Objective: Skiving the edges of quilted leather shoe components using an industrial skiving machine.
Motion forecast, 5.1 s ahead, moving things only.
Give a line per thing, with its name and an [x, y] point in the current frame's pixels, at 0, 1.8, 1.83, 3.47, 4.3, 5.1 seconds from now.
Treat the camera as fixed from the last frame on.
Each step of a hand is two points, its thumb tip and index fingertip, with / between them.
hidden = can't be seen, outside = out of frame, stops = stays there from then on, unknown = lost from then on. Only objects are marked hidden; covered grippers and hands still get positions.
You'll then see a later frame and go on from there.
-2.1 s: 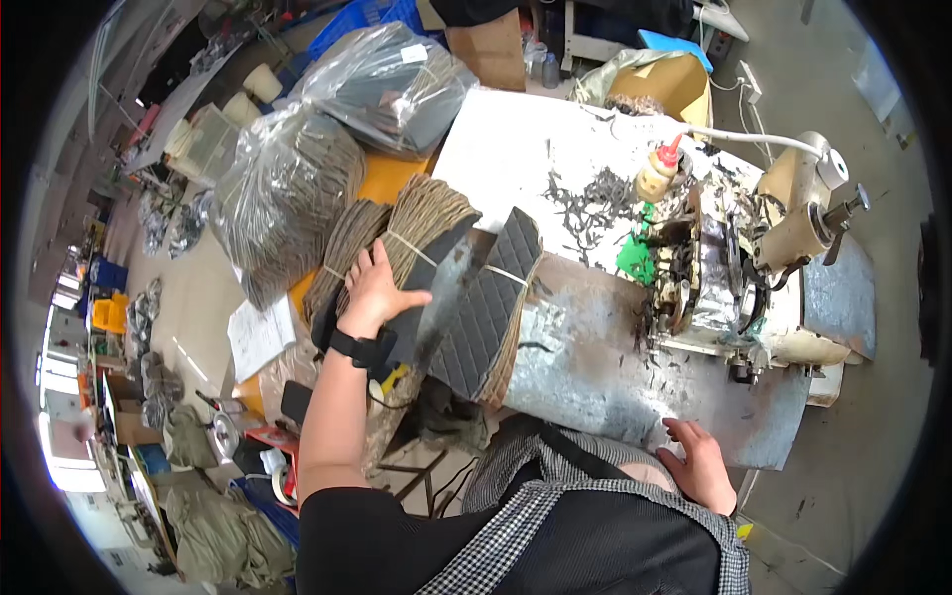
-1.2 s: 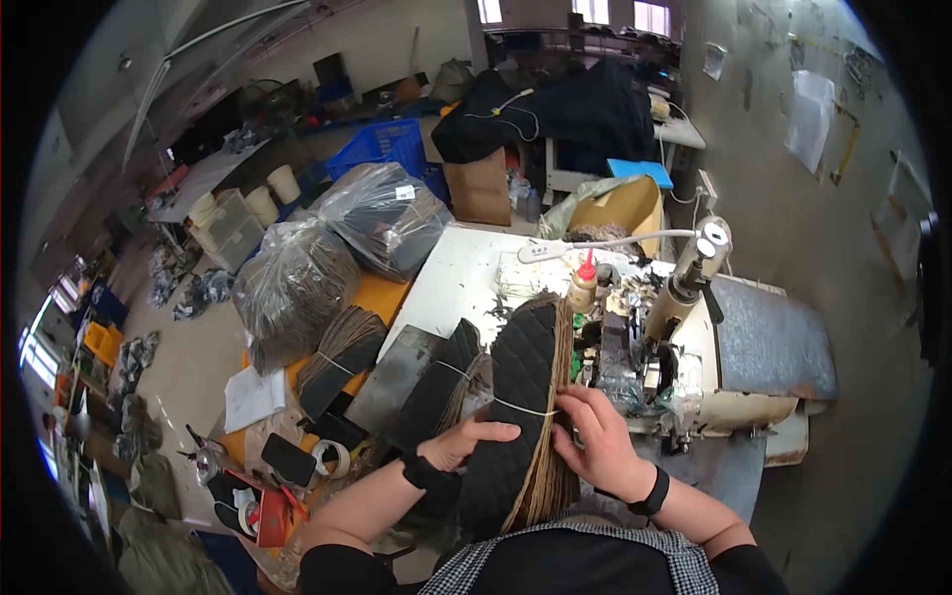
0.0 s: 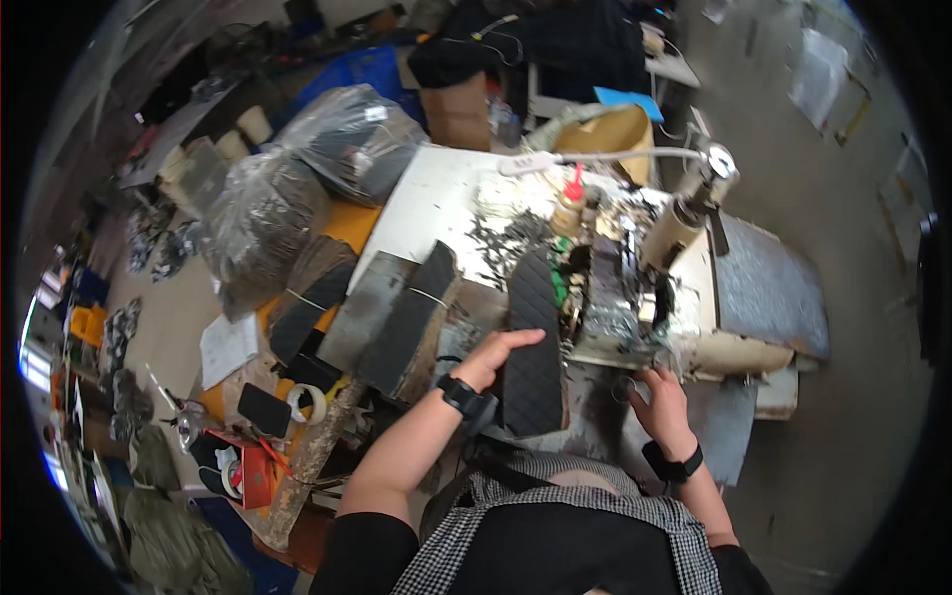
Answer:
bundle of quilted leather pieces: [533, 350] [555, 343] [553, 353] [594, 364] stops
quilted leather piece: hidden hidden hidden [701, 355] [769, 295] [776, 283]
left hand: [538, 332]/[544, 342] [537, 290]/[536, 270] [534, 296]/[531, 273] [604, 326]/[600, 293] [548, 309]/[531, 275] [520, 320]/[510, 305]
right hand: [632, 394]/[640, 380] [583, 375]/[573, 341] [581, 376]/[572, 344] [659, 384]/[655, 359] [769, 306]/[768, 318] [668, 362]/[670, 352]

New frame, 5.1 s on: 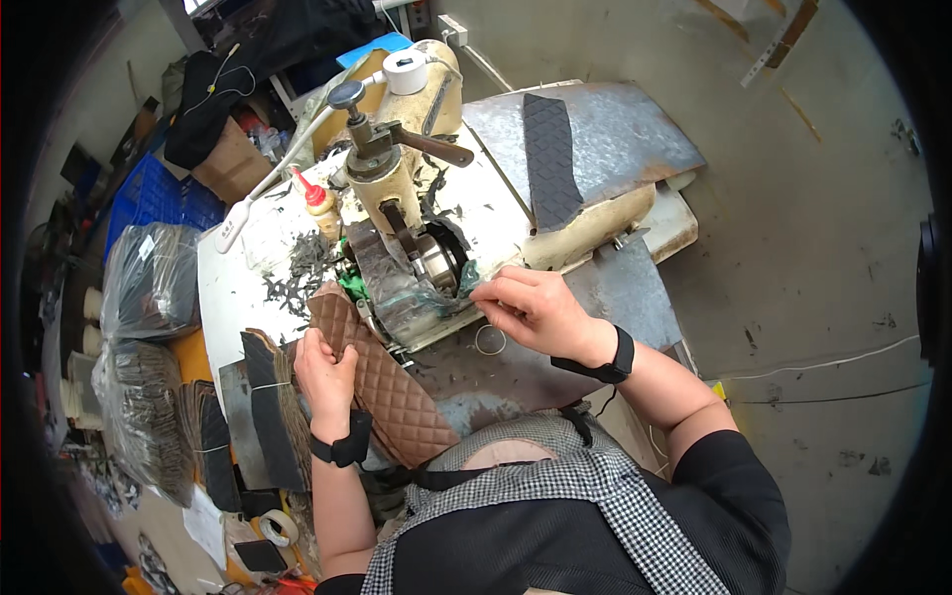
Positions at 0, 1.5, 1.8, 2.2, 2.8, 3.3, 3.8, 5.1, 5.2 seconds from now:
quilted leather piece: hidden [498, 315] [540, 290] [578, 141] [545, 158] stops
quilted leather piece: hidden hidden hidden hidden hidden hidden hidden [371, 382] [346, 396]
left hand: [345, 350]/[325, 345] [392, 324]/[385, 309] [428, 322]/[423, 298] [363, 351]/[323, 327] [356, 369]/[323, 346] [362, 364]/[330, 344] [363, 362]/[332, 343] [350, 361]/[355, 328] [342, 377]/[353, 327]
right hand: [490, 305]/[481, 297] [496, 291]/[467, 291] [529, 272]/[502, 270] [589, 147]/[586, 138] [606, 430]/[605, 440] [589, 440]/[588, 442] [593, 442]/[590, 441] [456, 368]/[437, 355] [453, 358]/[427, 340]

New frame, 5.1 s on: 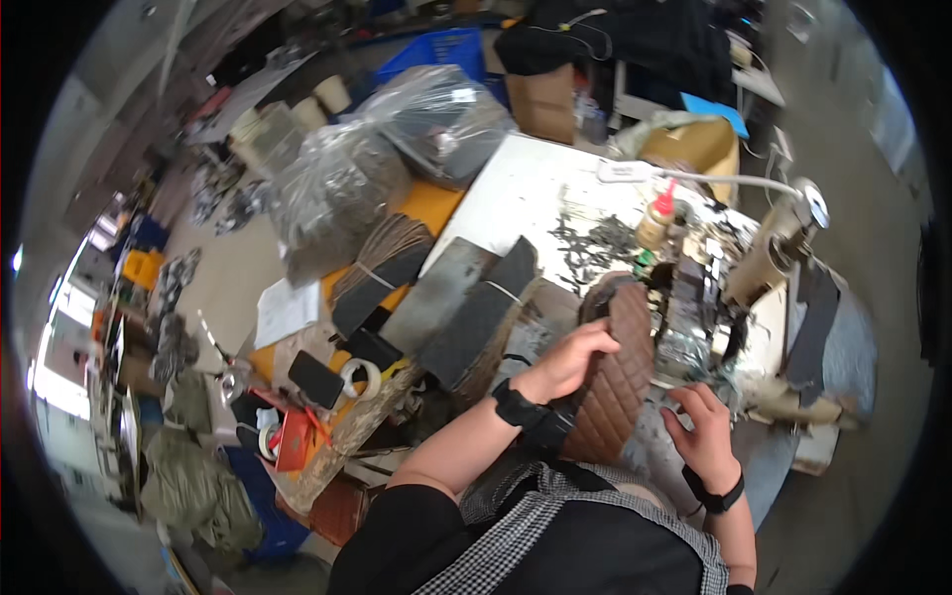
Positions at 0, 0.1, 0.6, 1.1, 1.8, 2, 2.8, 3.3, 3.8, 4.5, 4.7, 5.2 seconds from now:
quilted leather piece: [617, 372] [614, 369] [629, 372] [646, 368] [648, 404] [656, 391] [703, 400] [808, 328] [817, 332] [817, 332] [817, 332] hidden
quilted leather piece: hidden hidden hidden hidden hidden hidden hidden [575, 358] [690, 379] [672, 385] [678, 376] [813, 332]
left hand: [607, 343]/[624, 323] [613, 352]/[643, 325] [613, 367]/[640, 334] [632, 345]/[641, 325] [652, 367]/[653, 347] [658, 363]/[659, 341] [660, 362]/[663, 351] [564, 316]/[554, 283] [660, 355]/[666, 330] [659, 353]/[662, 339] [667, 342]/[665, 329] [588, 339]/[575, 293]
right hand: [665, 412]/[669, 393] [672, 404]/[677, 378] [603, 440]/[600, 421] [626, 429]/[625, 394] [687, 378]/[694, 360] [699, 382]/[705, 363] [759, 378]/[762, 365] [802, 365]/[799, 372] [689, 397]/[695, 372] [694, 376]/[703, 359] [702, 376]/[711, 360] [803, 364]/[801, 379]

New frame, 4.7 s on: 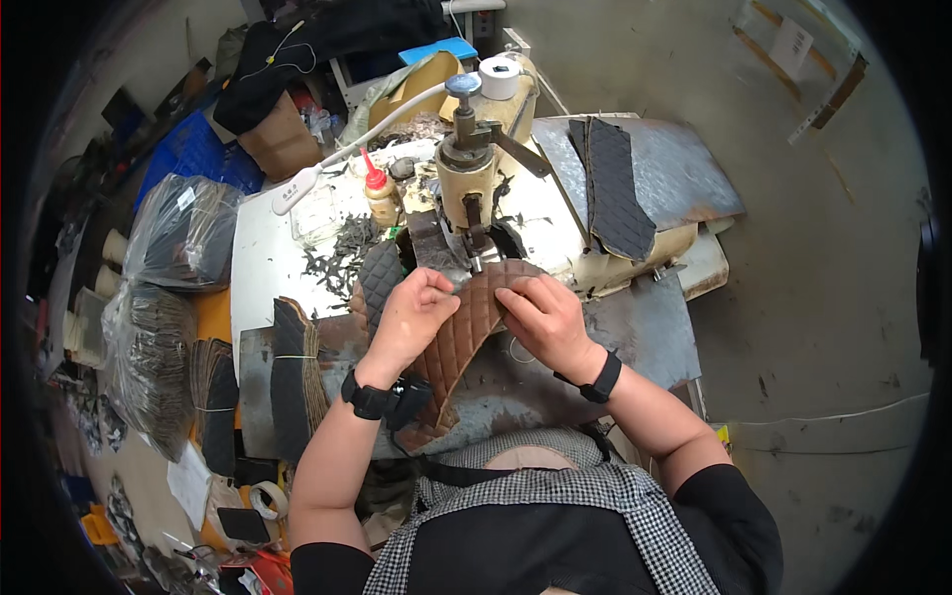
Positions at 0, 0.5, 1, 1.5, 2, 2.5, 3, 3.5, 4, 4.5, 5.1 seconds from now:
quilted leather piece: [461, 339] [616, 192] [618, 181] [618, 181] [618, 181] [618, 181] [618, 181] [618, 181] hidden hidden hidden
small stack of quilted leather pieces: hidden hidden [409, 314] [441, 365] [451, 374] [441, 394] [461, 399] [470, 396] [472, 399] stops
quilted leather piece: hidden hidden hidden hidden hidden [537, 355] [552, 300] [645, 281] [619, 189] stops
left hand: [455, 301]/[447, 290] [398, 338]/[361, 306] [418, 327]/[430, 289] [377, 295]/[385, 264] [396, 284]/[408, 280] [413, 310]/[420, 281] [450, 316]/[454, 297] [454, 310]/[458, 294] [444, 311]/[443, 300] [448, 317]/[437, 301] [454, 319]/[449, 309]
right hand: [512, 310]/[505, 292] [632, 224]/[639, 237] [466, 411]/[452, 315] [494, 387]/[469, 359] [502, 386]/[479, 374] [530, 342]/[512, 324] [545, 280]/[527, 286] [631, 238]/[613, 230] [552, 334]/[541, 322] [548, 337]/[536, 326] [543, 339]/[534, 328]

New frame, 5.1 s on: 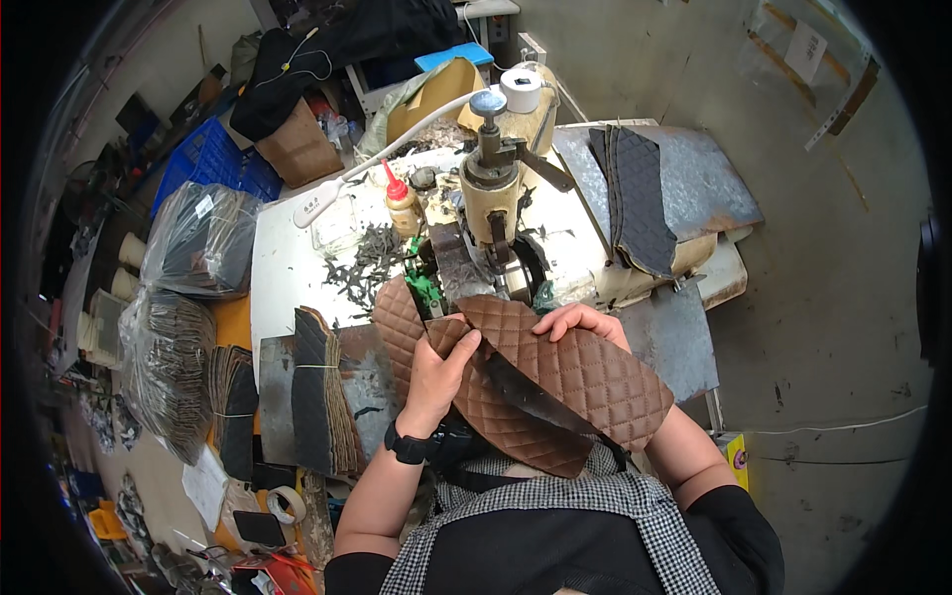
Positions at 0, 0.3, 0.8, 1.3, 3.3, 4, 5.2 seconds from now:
left hand: [475, 333]/[470, 322] [480, 338]/[469, 321] [477, 338]/[478, 337] stops

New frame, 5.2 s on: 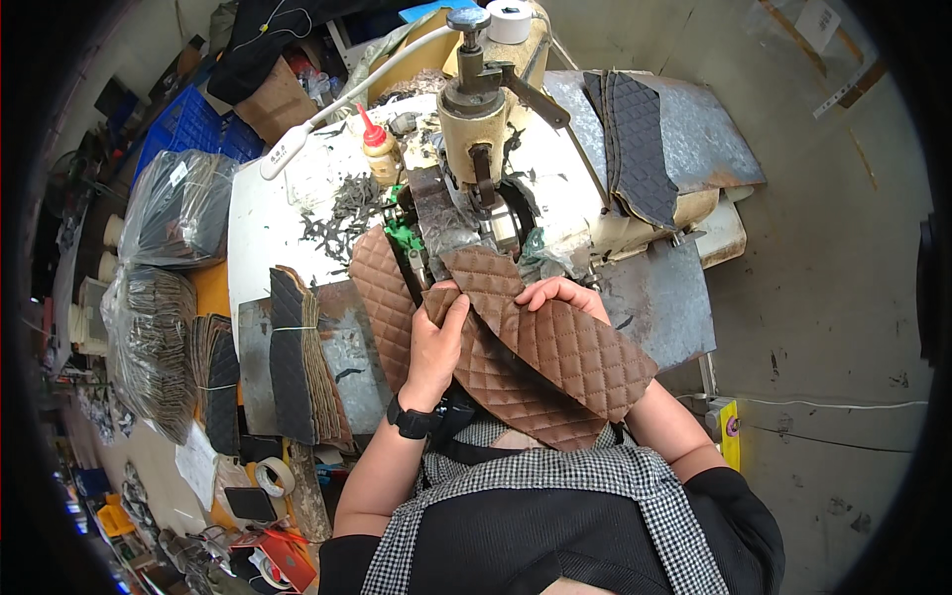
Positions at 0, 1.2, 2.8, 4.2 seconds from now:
left hand: [462, 298]/[465, 294] [475, 291]/[470, 285] [481, 299]/[477, 297] [482, 304]/[482, 306]

